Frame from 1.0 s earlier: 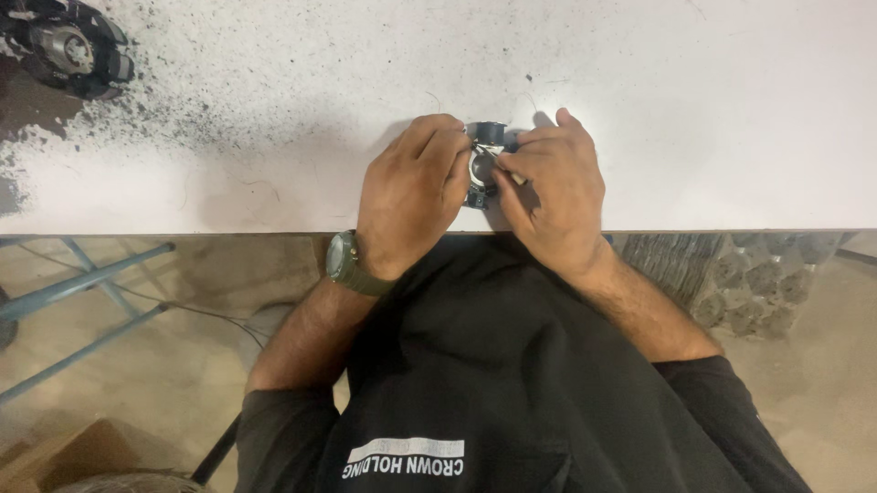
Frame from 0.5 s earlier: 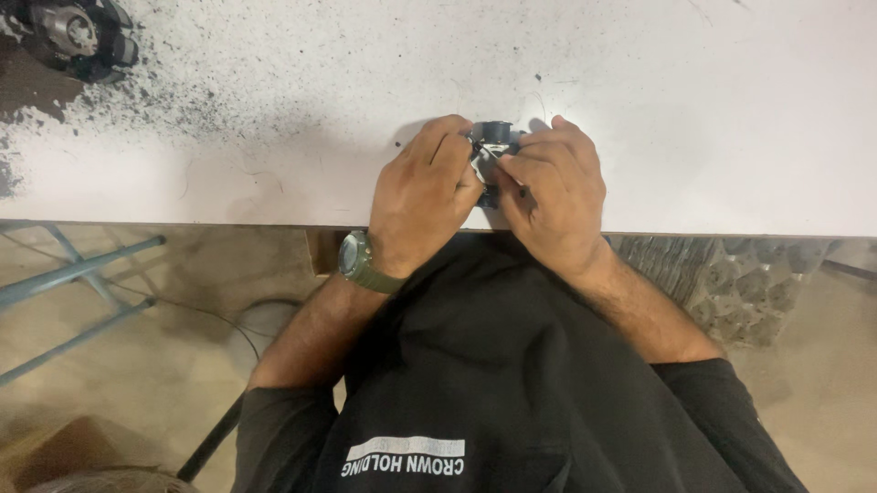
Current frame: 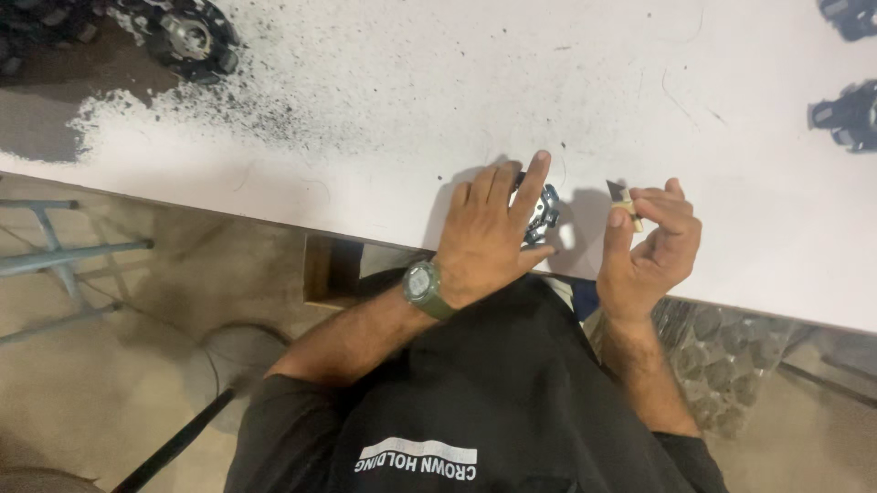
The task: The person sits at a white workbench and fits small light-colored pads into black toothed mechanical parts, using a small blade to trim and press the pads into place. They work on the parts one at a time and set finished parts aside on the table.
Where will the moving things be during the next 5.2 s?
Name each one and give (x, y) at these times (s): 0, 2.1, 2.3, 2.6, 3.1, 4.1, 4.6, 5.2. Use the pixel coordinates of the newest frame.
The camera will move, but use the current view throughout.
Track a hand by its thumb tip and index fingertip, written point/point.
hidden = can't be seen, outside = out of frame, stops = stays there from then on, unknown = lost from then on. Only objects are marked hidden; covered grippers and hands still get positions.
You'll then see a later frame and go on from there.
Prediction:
small blade with taped handle: (623, 203) (611, 202) (612, 199) (614, 194) (633, 172) (567, 148) (652, 207) (577, 254)
black toothed stator core: hidden outside outside outside (478, 3) (555, 125) (552, 149) (529, 234)
black toothed stator core: (189, 37) (189, 37) (189, 37) (255, 25) (453, 144) stops
black toothed stator core: hidden hidden hidden hidden outside (415, 43) stops
black toothed stator core: hidden hidden hidden hidden outside (412, 80) stops
black toothed stator core: hidden hidden hidden hidden (47, 2) (411, 102) stops
short stack of black stator cores: hidden outside outside outside outside (343, 19) (335, 32) (335, 32)
left hand: (549, 256)/(533, 155) outside unknown
right hand: (615, 210)/(641, 209) (610, 205)/(633, 198) (612, 205)/(633, 197) (614, 202)/(635, 196) (631, 176)/(653, 170) (564, 146)/(575, 133) (651, 212)/(672, 203) (572, 250)/(587, 241)

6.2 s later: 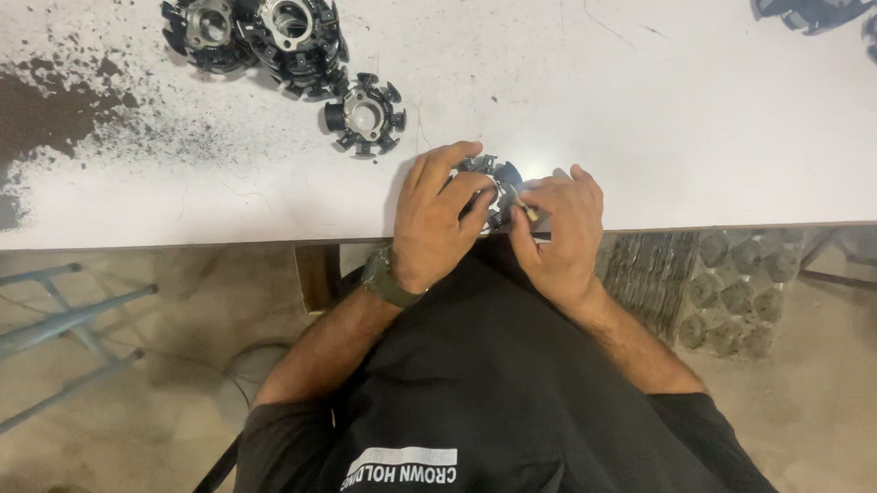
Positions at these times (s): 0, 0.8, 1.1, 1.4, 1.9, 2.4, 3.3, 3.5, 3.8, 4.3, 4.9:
small blade with taped handle: (526, 210) (524, 207) (519, 208) (523, 204) (533, 181) (530, 183) (515, 200) (516, 204) (517, 209) (518, 209) (600, 168)
black toothed stator core: (489, 194) (489, 191) (490, 191) (486, 192) (504, 188) (489, 189) (489, 197) (489, 198) (491, 201) (496, 200) (597, 139)
black toothed stator core: (364, 116) (364, 116) (364, 116) (364, 116) (364, 116) (364, 116) (364, 116) (364, 116) (364, 116) (364, 116) (433, 172)
left hand: (488, 196)/(485, 180) (489, 193)/(481, 187) (489, 193)/(481, 184) (473, 185)/(462, 173) (487, 181)/(479, 161) (474, 184)/(479, 167) (472, 188)/(474, 174) (475, 186)/(477, 172) (468, 194)/(470, 179) (472, 204)/(466, 188) (447, 222)/(410, 107)
right hand: (518, 208)/(527, 196) (515, 207)/(525, 195) (512, 207)/(518, 195) (520, 200)/(527, 190) (525, 177)/(532, 167) (519, 181)/(529, 172) (508, 203)/(515, 192) (508, 202)/(515, 192) (510, 206)/(515, 196) (514, 203)/(514, 190) (592, 175)/(608, 166)

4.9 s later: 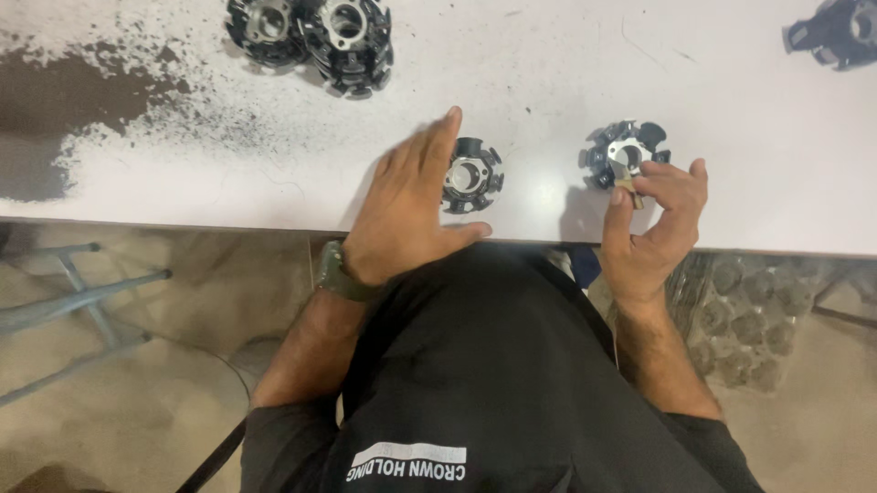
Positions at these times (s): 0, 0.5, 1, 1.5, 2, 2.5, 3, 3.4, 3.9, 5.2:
small blade with taped handle: (626, 183) (522, 180) (519, 188) (526, 206) (515, 206) (519, 205) (515, 208) (521, 199) (522, 189) (509, 208)
black toothed stator core: (465, 175) (483, 192) (477, 188) (485, 188) (481, 192) (485, 189) (483, 190) (480, 190) (483, 191) (490, 197)
left hand: (472, 225)/(449, 112) (496, 219)/(477, 191) (447, 201)/(442, 195) (489, 197)/(486, 174) (479, 198)/(477, 186) (486, 193)/(478, 185) (483, 192)/(475, 183) (482, 187)/(472, 170) (478, 180)/(480, 164) (472, 201)/(472, 181)
right hand: (618, 190)/(635, 182) (519, 183)/(526, 170) (512, 191)/(521, 178) (516, 206)/(527, 193) (509, 208)/(512, 193) (512, 207)/(517, 194) (510, 207)/(512, 196) (514, 196)/(524, 185) (514, 193)/(522, 179) (505, 206)/(505, 194)

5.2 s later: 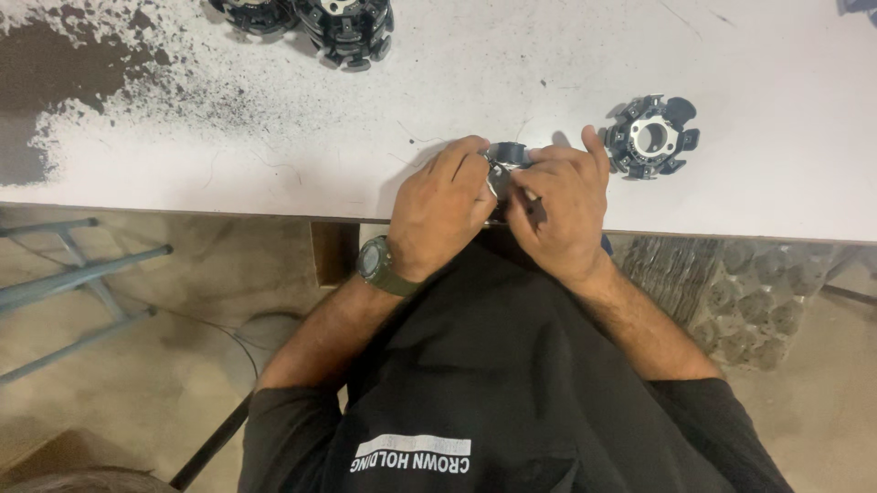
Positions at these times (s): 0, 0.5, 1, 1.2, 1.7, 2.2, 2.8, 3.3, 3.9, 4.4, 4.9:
small blade with taped handle: (522, 190) (595, 160) (660, 107) (653, 107) (623, 172) (538, 197) (535, 203) (538, 198) (539, 199) (552, 189) (573, 142)
black toothed stator core: (502, 179) (569, 159) (632, 114) (626, 114) (623, 129) stops
black toothed stator core: (340, 4) outside (363, 27) (356, 49) (492, 171) (500, 177) (500, 185) (505, 182) (504, 180) (498, 178) (523, 157)
left hand: (482, 183)/(482, 162) (428, 30)/outside (419, 81)/outside (407, 71)/outside (505, 210)/(522, 136) (500, 182)/(495, 165) (501, 186)/(498, 175) (507, 183)/(500, 173) (501, 180)/(497, 173) (484, 170)/(469, 160) (508, 148)/(507, 125)
right hand: (517, 188)/(518, 176) (586, 162)/(596, 152) (656, 131)/(664, 109) (649, 126)/(659, 105) (610, 175)/(634, 166) (528, 196)/(538, 182) (528, 200)/(534, 189) (529, 197)/(537, 187) (533, 194)/(533, 184) (547, 185)/(555, 175) (574, 160)/(576, 150)

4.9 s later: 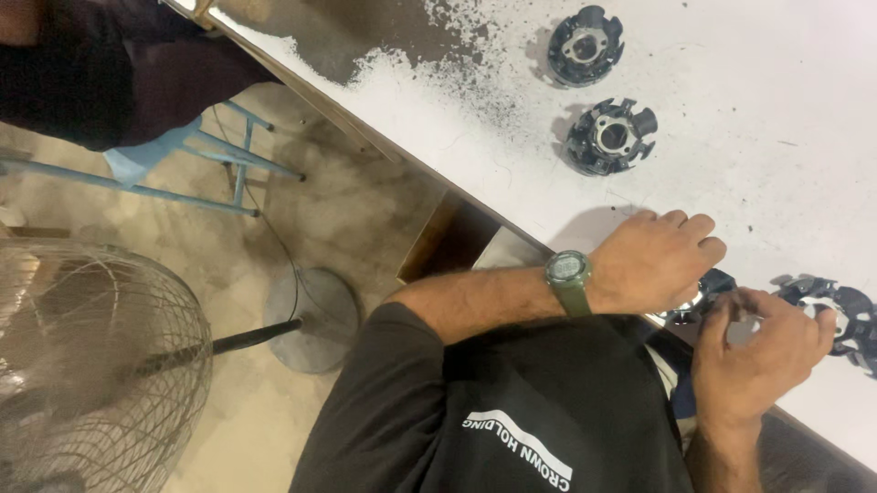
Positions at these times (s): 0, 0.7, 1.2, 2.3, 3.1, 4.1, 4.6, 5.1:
small blade with taped handle: (740, 310) (724, 322) (719, 320) (706, 321) (692, 329) (756, 345) (815, 334) (704, 314)
black toothed stator core: (696, 293) (686, 307) (686, 306) (678, 306) (678, 309) (731, 327) (803, 313) (807, 316)
black toothed stator core: (611, 136) (611, 136) (611, 136) (611, 136) (611, 136) (611, 136) (663, 279) (664, 284)
left hand: (684, 278)/(697, 260) (670, 301)/(687, 289) (678, 300)/(688, 290) (658, 303)/(673, 295) (666, 289)/(679, 280) (636, 194)/(623, 115) (667, 316)/(678, 247) (627, 275)/(619, 265)
right hand: (731, 325)/(740, 317) (714, 310)/(732, 299) (712, 307)/(728, 300) (697, 315)/(719, 311) (680, 322)/(700, 317) (740, 335)/(759, 331) (795, 332)/(820, 332) (694, 311)/(711, 299)

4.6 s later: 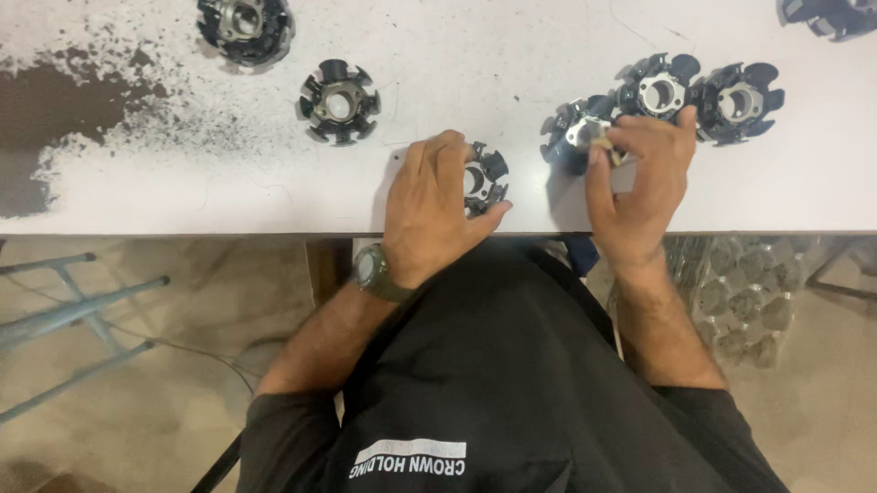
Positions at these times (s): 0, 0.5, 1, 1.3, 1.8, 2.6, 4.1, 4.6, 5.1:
small blade with taped handle: (604, 145) (520, 186) (520, 201) (516, 199) (514, 197) (525, 195) (511, 200) (509, 201) (564, 215)
black toothed stator core: (470, 179) (472, 184) (479, 188) (480, 187) (480, 185) (475, 186) (485, 193) (485, 194) (534, 202)
left hand: (499, 205)/(462, 143) (443, 196)/(430, 192) (480, 193)/(476, 173) (478, 190)/(475, 176) (483, 186)/(477, 178) (463, 181)/(451, 168) (469, 178)/(471, 163) (465, 190)/(464, 177) (407, 143)/(356, 113)
right hand: (593, 152)/(605, 142) (513, 187)/(514, 172) (515, 199)/(520, 186) (510, 198)/(512, 185) (510, 197)/(512, 184) (517, 193)/(523, 180) (503, 197)/(506, 187) (502, 198)/(502, 189) (547, 201)/(550, 193)

